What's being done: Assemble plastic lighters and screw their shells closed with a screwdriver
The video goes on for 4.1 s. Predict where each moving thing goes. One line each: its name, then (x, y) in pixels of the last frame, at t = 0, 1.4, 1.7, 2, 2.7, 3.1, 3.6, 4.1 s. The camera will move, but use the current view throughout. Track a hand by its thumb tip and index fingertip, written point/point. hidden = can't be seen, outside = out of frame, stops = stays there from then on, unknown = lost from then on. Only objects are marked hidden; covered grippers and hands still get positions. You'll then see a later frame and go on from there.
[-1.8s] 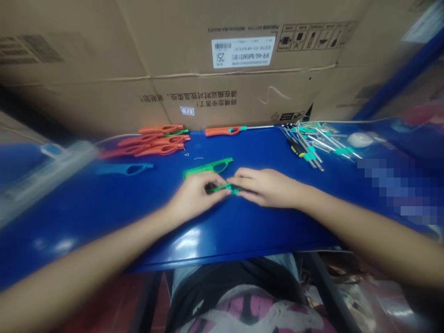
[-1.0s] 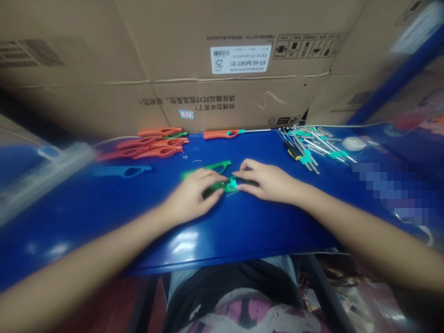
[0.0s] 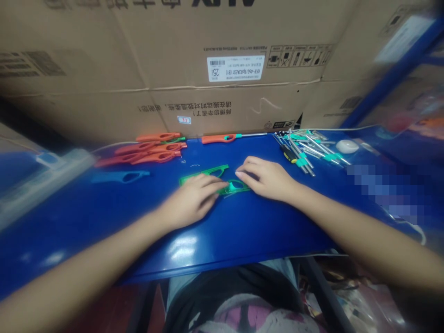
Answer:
green lighter body with metal nozzle: (232, 188) (232, 188) (228, 199) stops
small clear fuel tank with valve: hidden (275, 143) (227, 183) (217, 178) (212, 181) (210, 182) (214, 184) (215, 190)
left hand: (217, 195)/(231, 187) (217, 195)/(229, 178) (228, 197)/(231, 178) (217, 188)/(225, 178) (216, 183)/(221, 182) (222, 185)/(210, 192) (220, 181)/(217, 188) (222, 193)/(223, 194)
right hand: (238, 175)/(237, 174) (271, 148)/(273, 145) (223, 194)/(227, 188) (230, 192)/(226, 187) (234, 196)/(234, 197) (233, 198)/(235, 197) (232, 198)/(234, 198) (232, 193)/(232, 195)

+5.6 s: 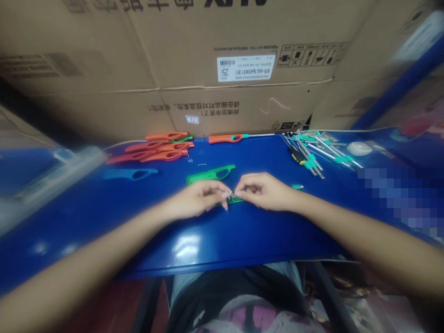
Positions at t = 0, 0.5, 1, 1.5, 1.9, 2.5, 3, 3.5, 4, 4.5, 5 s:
right hand: (237, 195)/(237, 199) (237, 196)/(237, 200) (237, 196)/(238, 200) (237, 197)/(237, 202) (235, 198)/(236, 203) (236, 192)/(239, 196) (235, 193)/(238, 196) (234, 193)/(238, 195) (234, 193)/(237, 196) (236, 188)/(240, 188) (235, 188)/(239, 189)

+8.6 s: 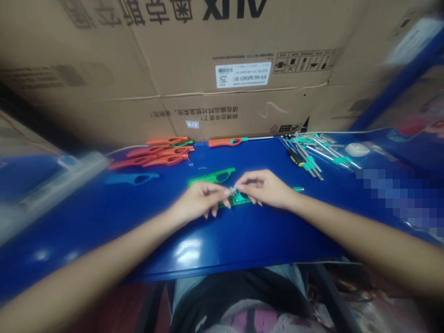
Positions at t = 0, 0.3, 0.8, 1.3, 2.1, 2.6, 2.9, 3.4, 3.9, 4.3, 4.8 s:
small clear fuel tank with valve: (231, 191) (231, 190) (231, 191) (232, 192) (229, 191) (225, 199) (225, 200) (225, 201) (223, 199) stops
left hand: (233, 193)/(233, 198) (232, 192)/(233, 197) (234, 193)/(234, 201) (234, 195)/(235, 199) (233, 194)/(235, 196) (226, 201)/(225, 199) (227, 201)/(225, 202) (225, 205)/(225, 203) (221, 203)/(225, 203) (218, 202)/(222, 203) (218, 202)/(220, 198)
right hand: (233, 189)/(236, 189) (235, 189)/(238, 190) (235, 190)/(240, 191) (231, 189)/(238, 192) (233, 190)/(237, 192) (243, 197)/(237, 193) (245, 205)/(234, 196) (243, 204)/(232, 197) (244, 209)/(228, 201) (249, 215)/(231, 202) (252, 198)/(245, 195)

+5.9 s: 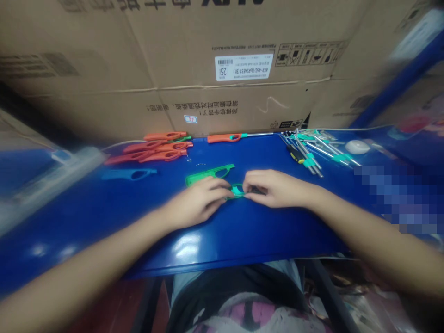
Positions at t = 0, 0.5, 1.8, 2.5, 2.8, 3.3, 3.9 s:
left hand: (224, 201)/(236, 199) (223, 200)/(235, 198) (221, 198)/(237, 196) (221, 197)/(237, 195) (223, 199)/(237, 195) (201, 183)/(207, 180) (199, 179)/(204, 182)
right hand: (250, 196)/(248, 197) (254, 192)/(249, 194) (257, 191)/(260, 193) stops

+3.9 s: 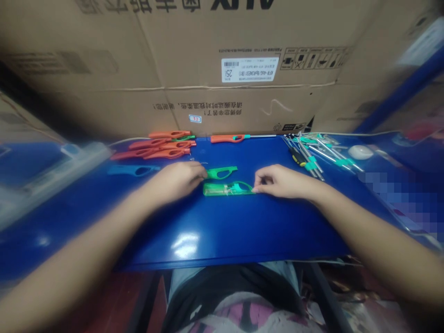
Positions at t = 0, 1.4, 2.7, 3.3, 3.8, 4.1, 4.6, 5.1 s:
green lighter shell cover: (212, 174) (217, 170) (223, 187) (222, 188) (222, 189) (223, 188) (225, 183) (227, 184)
left hand: (201, 178)/(206, 180) (204, 184)/(206, 182) (219, 195)/(223, 187) (214, 195)/(221, 186) (213, 195)/(220, 188) (214, 195)/(217, 189) (220, 189)/(219, 185) (223, 190)/(221, 183)
right hand: (252, 191)/(258, 192) (248, 179)/(238, 163) (240, 193)/(237, 181) (237, 194)/(236, 183) (237, 196)/(234, 185) (241, 192)/(235, 184) (243, 185)/(243, 183) (243, 185)/(248, 183)

